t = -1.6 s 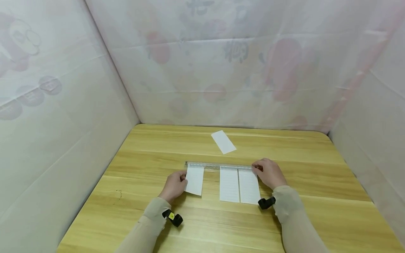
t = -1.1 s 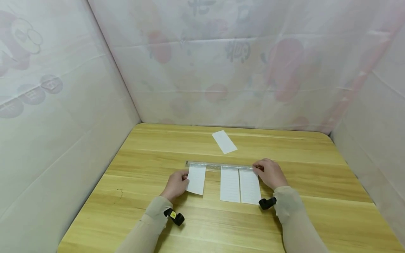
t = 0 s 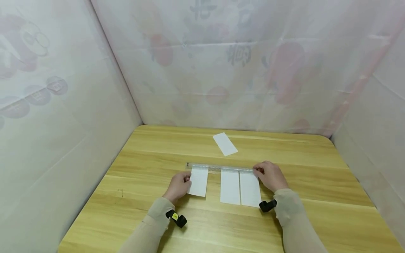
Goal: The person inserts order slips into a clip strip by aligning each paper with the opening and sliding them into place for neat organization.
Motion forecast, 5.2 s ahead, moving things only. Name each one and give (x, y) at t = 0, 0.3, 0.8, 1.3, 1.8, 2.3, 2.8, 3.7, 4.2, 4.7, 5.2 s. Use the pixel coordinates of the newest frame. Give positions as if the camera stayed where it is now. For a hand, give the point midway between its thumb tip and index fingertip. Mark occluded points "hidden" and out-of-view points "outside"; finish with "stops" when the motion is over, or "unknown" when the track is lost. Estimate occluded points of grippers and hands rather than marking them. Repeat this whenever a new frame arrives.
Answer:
white lined paper slip: (199, 181) (200, 181) (201, 181) (202, 181) (203, 181) (203, 181) (205, 181) (206, 182) stops
left hand: (196, 178) (197, 178) (198, 179) (200, 179) (200, 179) (201, 178) (202, 179) (204, 179) stops

